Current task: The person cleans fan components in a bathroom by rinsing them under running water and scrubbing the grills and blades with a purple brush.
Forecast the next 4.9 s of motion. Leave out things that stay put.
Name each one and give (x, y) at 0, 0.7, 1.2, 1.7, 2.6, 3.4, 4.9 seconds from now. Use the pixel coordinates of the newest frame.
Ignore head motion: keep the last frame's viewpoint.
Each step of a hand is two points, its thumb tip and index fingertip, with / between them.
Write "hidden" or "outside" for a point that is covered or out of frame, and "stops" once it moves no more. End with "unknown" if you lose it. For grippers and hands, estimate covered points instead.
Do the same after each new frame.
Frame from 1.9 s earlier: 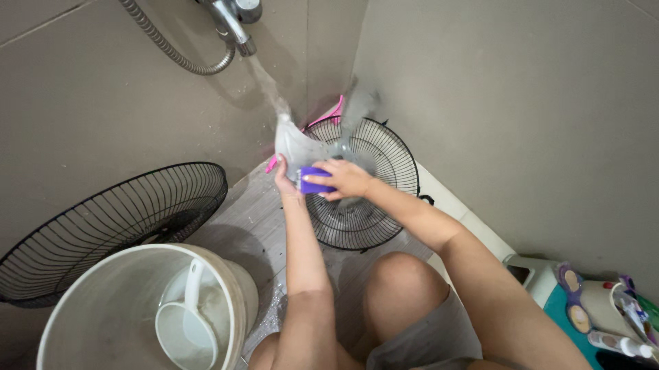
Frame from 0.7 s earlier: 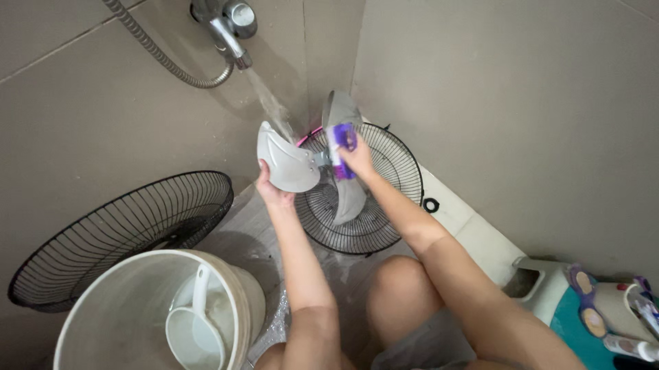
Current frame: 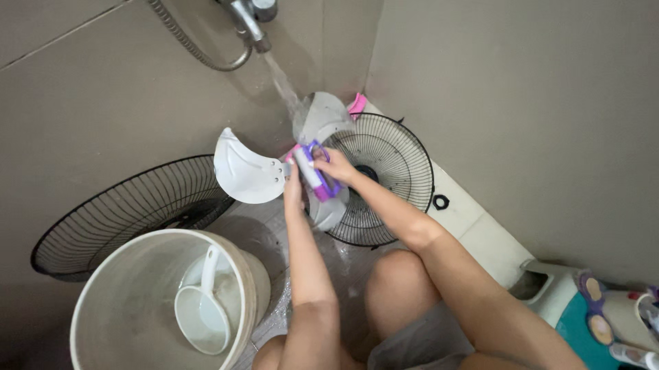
silver three-blade fan propeller: (297, 169) (313, 183) (316, 187) (302, 181) (299, 165) (291, 150) (336, 139)
purple scrub brush: (317, 171) (301, 132) (302, 127) (308, 128) (307, 154) (348, 153) (366, 167)
left hand: (290, 163)/(302, 160) (302, 173)/(315, 173) (304, 179)/(316, 179) (288, 174)/(301, 173) (280, 159)/(293, 149) (266, 150)/(283, 133) (325, 123)/(336, 121)
right hand: (313, 163)/(314, 155) (302, 146)/(312, 114) (295, 137)/(309, 107) (301, 136)/(313, 110) (309, 172)/(312, 138) (343, 171)/(353, 144) (366, 174)/(363, 147)

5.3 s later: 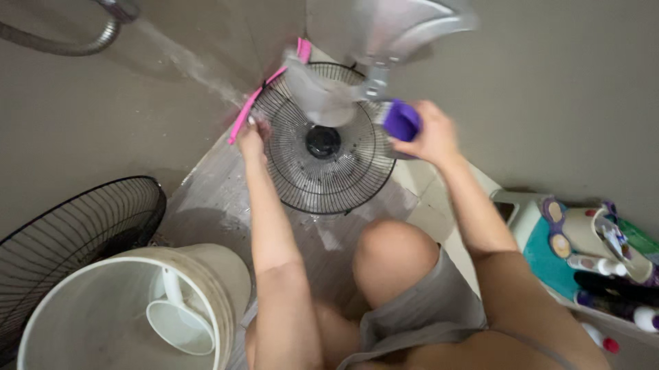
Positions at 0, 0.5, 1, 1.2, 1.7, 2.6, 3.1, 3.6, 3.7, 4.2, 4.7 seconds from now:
silver three-blade fan propeller: (373, 90) (460, 142) (438, 138) (427, 133) (423, 137) stops
purple scrub brush: (399, 121) (476, 160) (455, 137) (428, 128) (305, 207) (190, 69) (203, 86) (255, 128) (272, 146) (220, 121) (290, 145)
black fan grill with center logo cap: (323, 140) (322, 143) (321, 140) (301, 132) (275, 142) (259, 155) (264, 159) (279, 170) (280, 171) (283, 162) (289, 161)
left hand: (254, 116)/(263, 116) (250, 131)/(243, 137) (255, 157)/(246, 152) (243, 126)/(225, 122) (237, 110)/(207, 96) (166, 129)/(177, 142) (187, 145)/(178, 153) (206, 159)/(202, 173) (207, 160)/(201, 173) (209, 159)/(206, 168) (206, 159)/(208, 168)
right hand: (392, 141)/(407, 108) (473, 182)/(492, 152) (455, 157)/(461, 123) (425, 148)/(434, 114) (311, 226)/(289, 192) (203, 92)/(187, 38) (217, 107)/(186, 68) (270, 138)/(242, 122) (282, 152)/(254, 140) (237, 136)/(210, 115) (304, 150)/(272, 141)

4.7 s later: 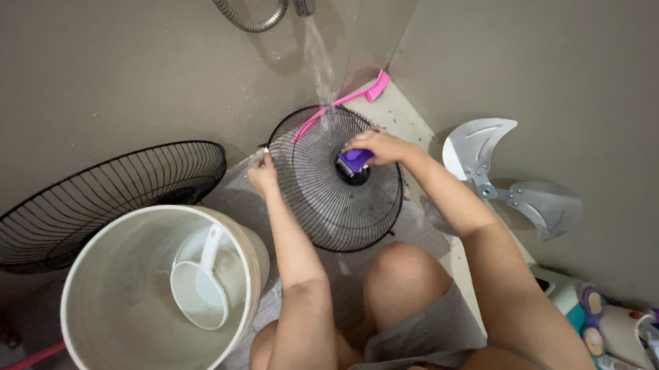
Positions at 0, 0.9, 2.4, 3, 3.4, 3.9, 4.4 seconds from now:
purple scrub brush: (354, 160) (348, 147) (315, 126) (321, 138) (329, 136) (324, 134) (344, 153)
black fan grill with center logo cap: (343, 175) (358, 164) (333, 178) (330, 178) (333, 176) (334, 174) (334, 180)
left hand: (268, 151)/(264, 159) (283, 148)/(287, 151) (263, 207)/(273, 215) (352, 183)/(300, 168) stops
right hand: (364, 169)/(340, 152) (352, 161)/(336, 133) (306, 124)/(320, 99) (330, 150)/(321, 123) (338, 151)/(326, 128) (336, 146)/(321, 126) (350, 169)/(337, 141)

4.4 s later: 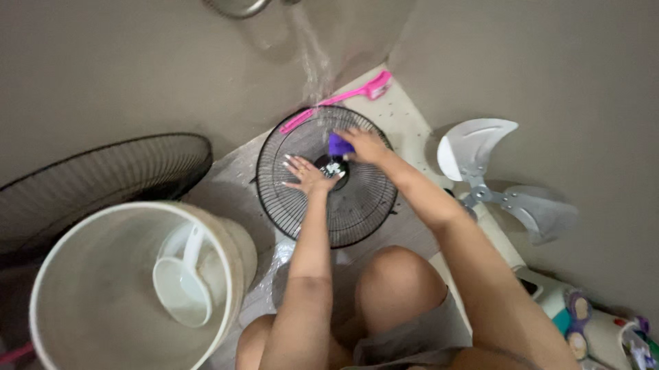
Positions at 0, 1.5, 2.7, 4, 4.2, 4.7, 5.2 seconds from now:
purple scrub brush: (341, 145) (333, 125) (324, 118) (334, 133) (331, 130) (325, 114) (372, 220)
left hand: (342, 177)/(294, 156) (329, 204)/(293, 160) (336, 196)/(296, 161) (305, 104)/(309, 96) (300, 81)/(312, 80) (277, 122)/(278, 122) (341, 183)/(332, 150)
right hand: (346, 162)/(334, 133) (331, 142)/(334, 112) (325, 133)/(322, 108) (336, 151)/(329, 115) (326, 102)/(321, 97) (329, 108)/(317, 97) (379, 226)/(357, 206)

